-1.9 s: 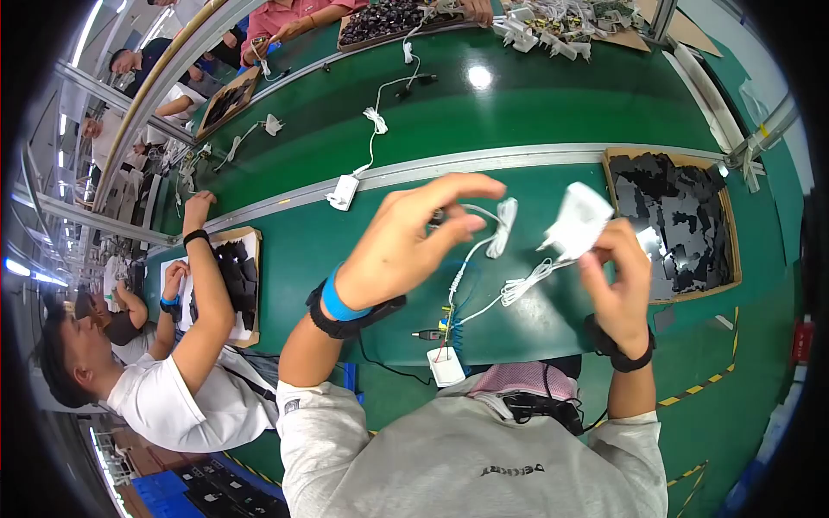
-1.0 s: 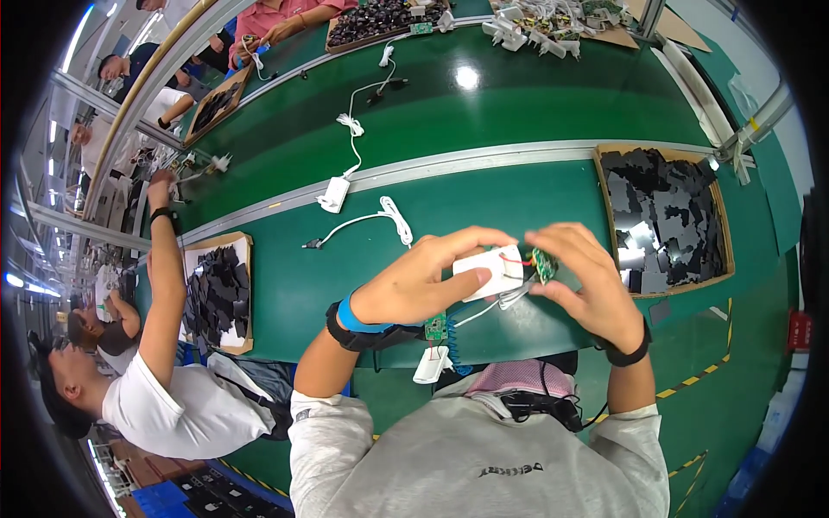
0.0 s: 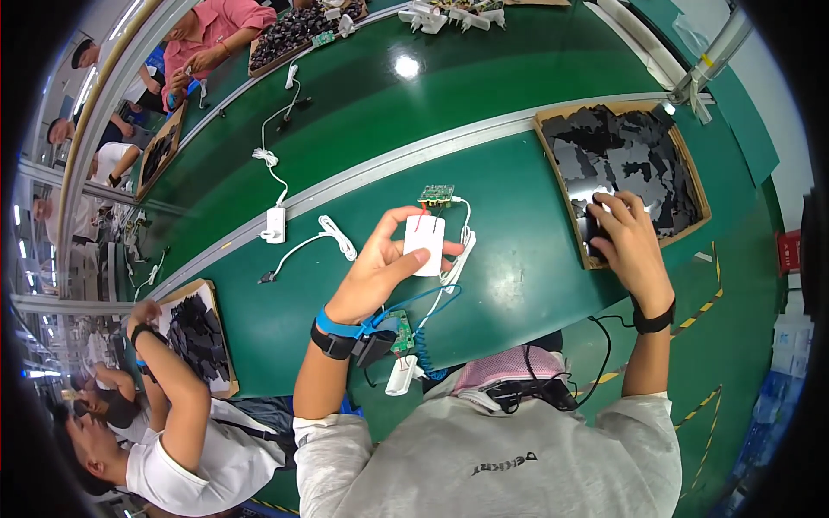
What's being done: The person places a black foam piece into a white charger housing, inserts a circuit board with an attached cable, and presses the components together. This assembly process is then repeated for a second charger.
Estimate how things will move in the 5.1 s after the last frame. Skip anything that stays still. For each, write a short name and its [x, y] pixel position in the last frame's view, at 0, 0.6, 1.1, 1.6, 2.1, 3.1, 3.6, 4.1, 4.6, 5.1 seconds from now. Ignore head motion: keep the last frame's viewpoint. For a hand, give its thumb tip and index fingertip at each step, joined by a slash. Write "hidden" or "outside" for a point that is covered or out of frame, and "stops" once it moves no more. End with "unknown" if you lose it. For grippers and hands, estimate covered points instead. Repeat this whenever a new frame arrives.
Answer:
white charger housing: [424, 245] [426, 257] [425, 246] [442, 246] [433, 241] [430, 236] [414, 213] [414, 210] [414, 199] [413, 198]
circuit board with white cable: [437, 197] [441, 205] [452, 199] [453, 195] [447, 193] [464, 232] [426, 238] [428, 222] [420, 205] [418, 204]
black foam piece: hidden [595, 224] [448, 242] [446, 237] [433, 235] [427, 236] [411, 212] [409, 205] hidden hidden
left hand: [426, 253]/[427, 210] [428, 264]/[432, 223] [443, 266]/[437, 217] [452, 260]/[448, 214] [442, 244]/[446, 210] [434, 240]/[446, 214] [414, 219]/[413, 188] [412, 217]/[415, 180] [397, 198]/[410, 168] [399, 203]/[415, 174]
right hand: [604, 236]/[599, 207] [608, 231]/[608, 215] [485, 268]/[463, 260] [469, 240]/[459, 220] [457, 239]/[447, 225] [488, 243]/[461, 217] [448, 263]/[430, 240] [458, 233]/[431, 209] [451, 224]/[421, 191] [449, 224]/[416, 196]

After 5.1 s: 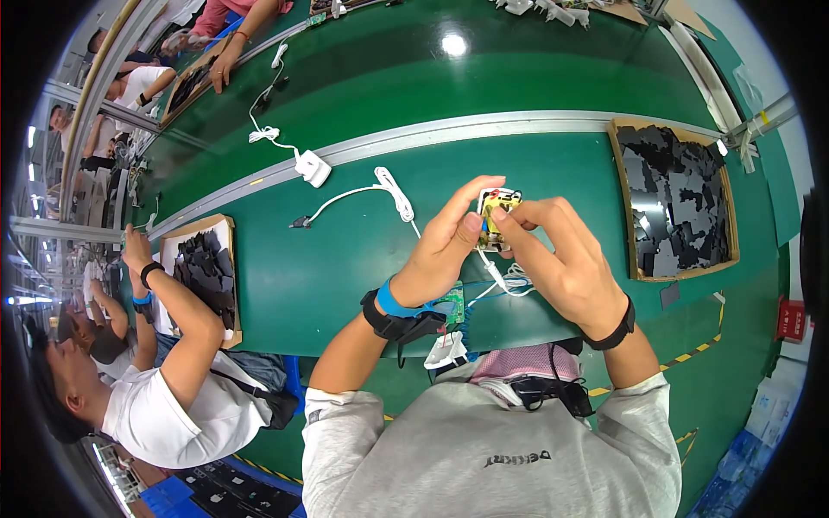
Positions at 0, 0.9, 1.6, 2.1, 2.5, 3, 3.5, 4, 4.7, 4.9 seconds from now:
white charger housing: [495, 210] [482, 208] [473, 196] [473, 205] [473, 207] [472, 202] [461, 192] [475, 198] [475, 185] [467, 171]
circuit board with white cable: [499, 218] [488, 224] [475, 215] [474, 217] [473, 218] [472, 220] [460, 201] [476, 204] [477, 193] [467, 186]
left hand: [480, 215]/[499, 180] [475, 223]/[492, 198] [457, 206]/[476, 188] [480, 228]/[477, 180] [482, 236]/[478, 190] [481, 230]/[485, 193] [464, 214]/[468, 186] [477, 220]/[480, 173] [466, 215]/[464, 169] [457, 209]/[444, 164]
right hand: [524, 244]/[501, 213] [516, 224]/[508, 196] [503, 226]/[494, 220] [494, 224]/[500, 187] [495, 229]/[499, 189] [490, 223]/[487, 169] [486, 216]/[473, 185] [501, 214]/[496, 195] [509, 222]/[496, 185] [513, 237]/[501, 194]

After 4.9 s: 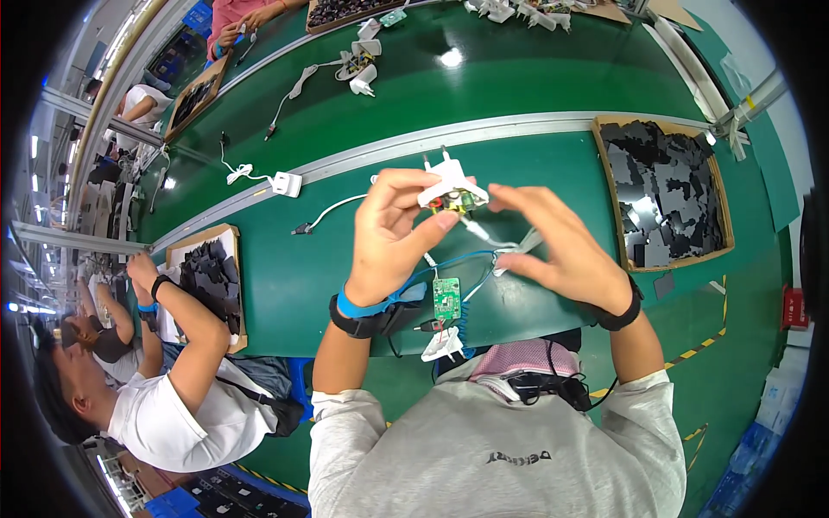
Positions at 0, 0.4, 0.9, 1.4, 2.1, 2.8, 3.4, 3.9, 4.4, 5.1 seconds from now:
white charger housing: [452, 192] [437, 212] [487, 236] [529, 206] [532, 204] [422, 59] stops
circuit board with white cable: [456, 203] [428, 232] [485, 259] [544, 224] [543, 202] [428, 58] stops
white charger housing: [442, 344] [518, 280] [574, 227] [589, 217] [532, 324] [532, 324] [545, 236] [536, 235] [521, 218] [551, 279]
circuit board with white cable: [447, 298] [512, 241] [543, 202] [555, 199] [536, 288] [536, 288] [584, 207] [581, 229] [581, 219] [603, 235]
left hand: [454, 223]/[440, 182] [395, 275]/[345, 206] [416, 300]/[358, 220] [455, 259]/[410, 168] [492, 235]/[482, 176] [413, 163]/[401, 128] [545, 266]/[556, 212] [529, 252]/[531, 196] [535, 267]/[529, 189] [551, 283]/[565, 254]
right hand: [510, 247]/[496, 207] [569, 195]/[574, 168] [634, 210]/[646, 174] [649, 260]/[676, 218] [626, 254]/[648, 220] [556, 309]/[530, 278] [582, 232]/[572, 215] [574, 239]/[573, 202] [573, 248]/[578, 202] [606, 215]/[602, 186]

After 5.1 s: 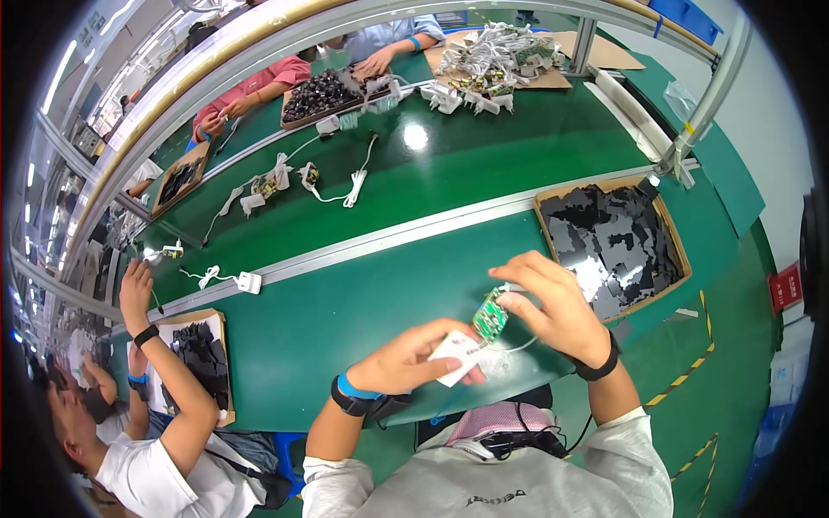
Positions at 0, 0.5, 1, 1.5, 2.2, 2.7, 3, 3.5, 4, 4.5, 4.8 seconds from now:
white charger housing: [456, 357] [423, 297] [442, 304] [461, 307] [474, 297] [477, 301] [469, 302] [473, 294] [456, 281] [472, 273] [472, 268]
circuit board with white cable: [491, 316] [427, 259] [446, 267] [463, 266] [472, 256] [475, 258] [472, 259] [495, 287] [469, 297] [479, 267] [478, 266]
black foam piece: hidden hidden [612, 260] [581, 254] [483, 296] [480, 297] [471, 304] [475, 296] [457, 279] [465, 274] [462, 265]
left hand: [460, 361]/[475, 333] [429, 299]/[430, 276] [448, 305]/[449, 283] [468, 311]/[469, 285] [456, 288]/[479, 275] [484, 307]/[486, 282] [476, 300]/[480, 281] [473, 297]/[478, 283] [452, 279]/[456, 264] [457, 271]/[472, 251] [460, 265]/[464, 245]
right hand: [509, 293]/[502, 268] [601, 283]/[598, 260] [627, 252]/[627, 245] [590, 259]/[589, 237] [491, 305]/[488, 289] [495, 301]/[486, 284] [504, 305]/[483, 284] [517, 298]/[497, 275] [488, 322]/[474, 303] [495, 286]/[484, 271] [495, 286]/[483, 268]

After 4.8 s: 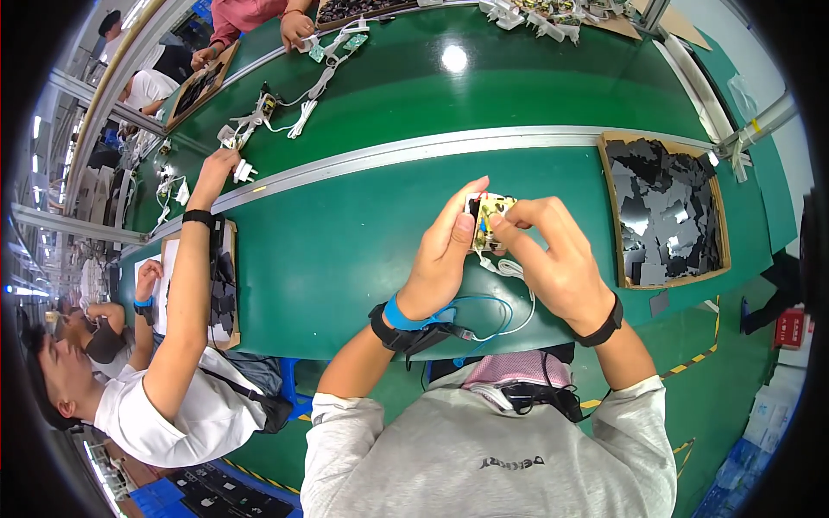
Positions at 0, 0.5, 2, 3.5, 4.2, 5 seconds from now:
white charger housing: [484, 220] [483, 217] [484, 216] [481, 208] [504, 212] [617, 293]
circuit board with white cable: [492, 221] [484, 220] hidden [480, 219] [506, 222] [596, 318]
left hand: [470, 211]/[481, 183] [460, 209]/[483, 184] [492, 236]/[501, 204] [479, 218]/[481, 192] [503, 235]/[503, 195] [582, 306]/[604, 282]
right hand: [509, 246]/[498, 222] [493, 248]/[483, 227] [508, 239]/[514, 223] [499, 231]/[497, 207] [523, 236]/[514, 217] [549, 290]/[548, 266]

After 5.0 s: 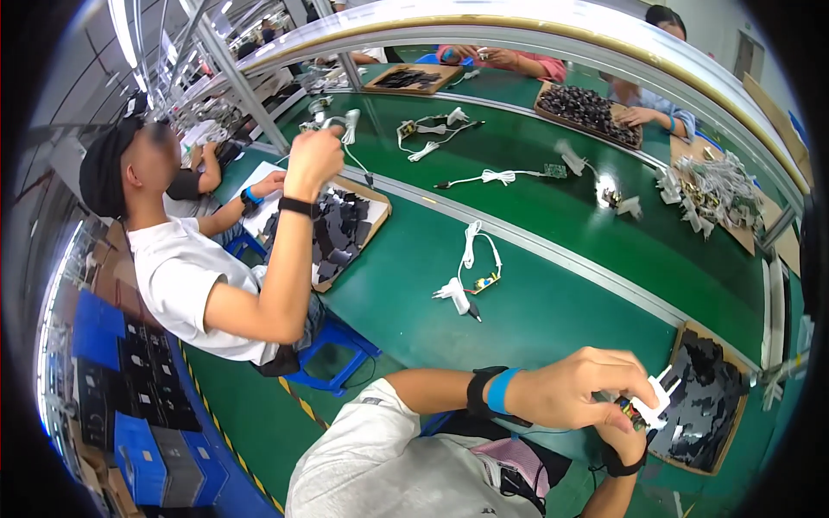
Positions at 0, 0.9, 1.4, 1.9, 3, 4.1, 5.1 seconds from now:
white charger housing: [650, 404] [592, 205] stops
circuit board with white cable: [632, 413] [588, 210] stops
white charger housing: [453, 295] [475, 299] [594, 337] [615, 369] [625, 335] [633, 353] [649, 346]
circuit board with white cable: [486, 282] [486, 282] [607, 323] [632, 376] [639, 306] [647, 325] [648, 322]
black foam piece: hidden hidden hidden hidden hidden [655, 388] [622, 355]
left hand: [624, 405]/[649, 389] [473, 317]/[479, 288] [553, 356]/[571, 318] [598, 387]/[623, 353] [624, 335]/[632, 315] [625, 377]/[639, 340] [628, 356]/[637, 339]
right hand: [583, 409]/[592, 392] [657, 392]/[666, 364] [624, 392]/[634, 362] [640, 383]/[634, 361] [700, 416]/[709, 398] [665, 387]/[674, 371] [645, 363]/[650, 340]

